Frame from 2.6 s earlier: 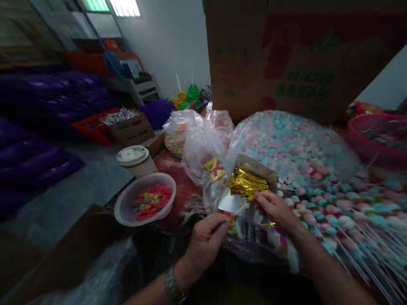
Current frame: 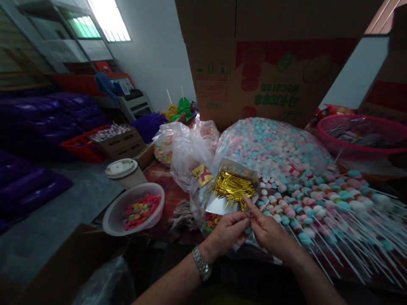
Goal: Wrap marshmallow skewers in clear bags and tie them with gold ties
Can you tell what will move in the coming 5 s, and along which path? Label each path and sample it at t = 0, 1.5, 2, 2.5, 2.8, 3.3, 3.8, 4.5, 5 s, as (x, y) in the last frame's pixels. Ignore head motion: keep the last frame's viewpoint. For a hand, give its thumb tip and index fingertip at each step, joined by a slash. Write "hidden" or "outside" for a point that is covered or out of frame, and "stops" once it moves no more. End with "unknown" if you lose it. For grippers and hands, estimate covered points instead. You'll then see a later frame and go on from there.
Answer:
bagged marshmallow skewer: (242, 234) (263, 203) (303, 243) hidden hidden hidden hidden hidden hidden
clear printed candy bag: hidden hidden (250, 229) (261, 234) (260, 221) (256, 217) (249, 204) (256, 217) (260, 215)
mostly pink marshmallow skewer: hidden hidden hidden hidden hidden hidden (292, 211) (290, 233) (267, 223)
left hand: (252, 219)/(253, 225) (222, 202)/(241, 234) (285, 277)/(275, 258) (261, 222)/(257, 224) (255, 220)/(258, 217) (257, 217)/(256, 220) (244, 204)/(245, 207) (254, 216)/(256, 216) (238, 190)/(239, 183)
right hand: (251, 219)/(243, 199) (255, 218)/(253, 227) (299, 249)/(295, 241) outside/(370, 296) (260, 219)/(258, 220) (260, 214)/(259, 221) (308, 224)/(300, 226) (332, 253)/(318, 246) (288, 247)/(283, 256)

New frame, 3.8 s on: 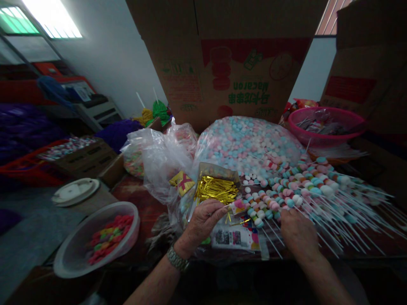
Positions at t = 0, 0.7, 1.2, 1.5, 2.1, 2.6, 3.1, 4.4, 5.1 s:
clear printed candy bag: (230, 209) (237, 222) (242, 218) (231, 211) (224, 199) (221, 235) hidden (210, 265) (212, 263)
mostly pink marshmallow skewer: (275, 206) (273, 230) (251, 223) (232, 212) (225, 199) (222, 234) hidden (212, 264) (213, 262)
left hand: (225, 210)/(228, 212) (236, 220)/(239, 219) (217, 197)/(220, 187) (239, 196)/(240, 205) (255, 251)/(255, 240) (227, 237)/(224, 246) (224, 277)/(221, 276) (223, 235)/(222, 249) (223, 238)/(227, 222)
right hand: (289, 216)/(283, 219) (310, 242)/(298, 237) (272, 245)/(268, 255) (243, 233)/(240, 245) (252, 227)/(249, 239) (244, 231)/(240, 227) (231, 283)/(236, 300) (226, 238)/(219, 214) (222, 239)/(226, 251)

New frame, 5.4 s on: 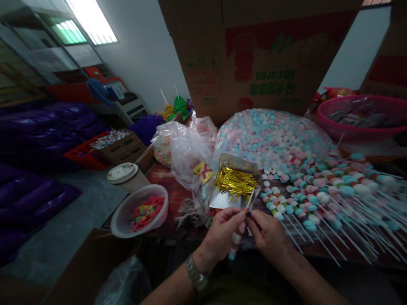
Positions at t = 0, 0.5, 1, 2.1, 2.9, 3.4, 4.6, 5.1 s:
clear printed candy bag: (237, 237) (235, 214) (246, 198) hidden hidden hidden hidden hidden
mostly pink marshmallow skewer: (237, 237) (235, 214) (246, 198) hidden hidden hidden hidden hidden
gold twist tie: (247, 215) (235, 234) (246, 236) hidden hidden hidden hidden hidden
clear printed candy bag: hidden hidden (268, 225) (266, 225) (259, 228) (250, 213) (249, 208) (251, 205)
mostly blue marshmallow skewer: hidden hidden hidden hidden hidden (285, 206) (256, 218) (253, 208)
left hand: (245, 212)/(245, 217) (208, 195)/(230, 193) (242, 222)/(253, 212) (264, 214)/(262, 217) (252, 225)/(251, 232) (245, 215)/(249, 212) (246, 186)/(245, 183) (247, 192)/(253, 198)
right hand: (246, 220)/(245, 228) (246, 231)/(246, 242) (237, 224)/(245, 245) (368, 268)/(369, 257) (272, 222)/(274, 234) (324, 231)/(313, 221) (277, 246)/(275, 255) (265, 233)/(263, 243)

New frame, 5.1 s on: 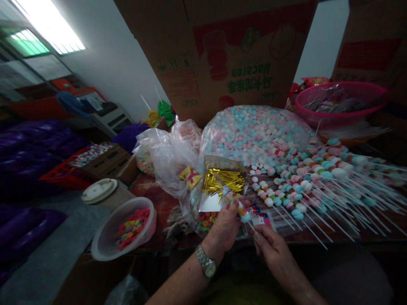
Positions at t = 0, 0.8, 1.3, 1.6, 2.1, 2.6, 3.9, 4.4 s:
clear printed candy bag: (237, 206) (230, 192) (239, 215) (235, 225) (221, 230) (208, 234) (222, 233) (226, 238)
mostly blue marshmallow skewer: (238, 208) (230, 192) (239, 215) (235, 225) (241, 264) (208, 234) (222, 233) (226, 238)
gold twist tie: hidden hidden hidden hidden hidden (236, 196) (233, 207) (238, 214)
left hand: (231, 193)/(239, 198) (242, 197)/(250, 213) (233, 225)/(234, 204) (242, 229)/(244, 236) (234, 263)/(232, 265) (214, 215)/(216, 221) (227, 215)/(229, 219) (234, 216)/(234, 218)
right hand: (252, 232)/(252, 242) (245, 225)/(238, 226) (257, 226)/(261, 240) (255, 226)/(245, 216) (238, 260)/(244, 275) (239, 200)/(238, 206) (239, 197)/(237, 203) (248, 216)/(237, 215)

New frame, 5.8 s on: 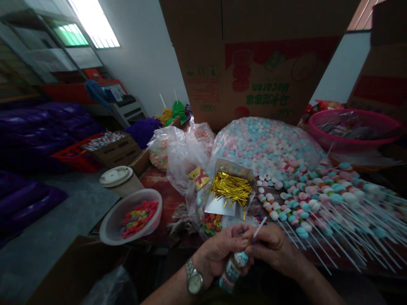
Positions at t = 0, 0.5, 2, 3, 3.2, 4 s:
clear printed candy bag: (234, 268) (244, 220) hidden hidden hidden hidden
mostly blue marshmallow skewer: (234, 268) (244, 220) hidden hidden hidden hidden
clear printed candy bag: hidden hidden (259, 230) (258, 226) (257, 225) (243, 215)
left hand: (246, 243)/(253, 233) (222, 198)/(236, 201) (259, 220)/(256, 223) (258, 231)/(258, 229) (252, 235)/(251, 238) (236, 221)/(241, 224)
right hand: (245, 246)/(245, 258) (249, 234)/(245, 241) (336, 264)/(334, 252) (267, 229)/(265, 231) (265, 236)/(263, 239) (294, 223)/(288, 226)

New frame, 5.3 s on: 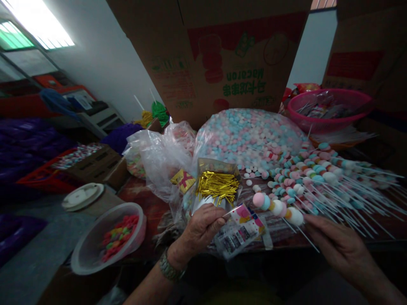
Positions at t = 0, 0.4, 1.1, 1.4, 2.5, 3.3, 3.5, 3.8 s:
clear printed candy bag: (235, 215) (238, 224) (230, 216) (220, 210) (225, 197) (242, 248) (237, 250) (234, 249)
pink, blue and white marshmallow skewer: (279, 208) (271, 230) (238, 222) (222, 212) (225, 197) (242, 248) (237, 250) (234, 249)
left hand: (224, 221)/(229, 224) (231, 223)/(234, 223) (226, 195)/(231, 194) (221, 191)/(224, 199) (247, 230)/(253, 224) (250, 242)/(243, 258) (246, 233)/(245, 246) (245, 234)/(246, 241)
right hand: (309, 233)/(299, 220) (314, 243)/(296, 233) (257, 242)/(247, 240) (252, 239)/(246, 242) (252, 221)/(248, 228) (259, 234)/(261, 244) (257, 225)/(252, 221) (242, 234)/(245, 246)

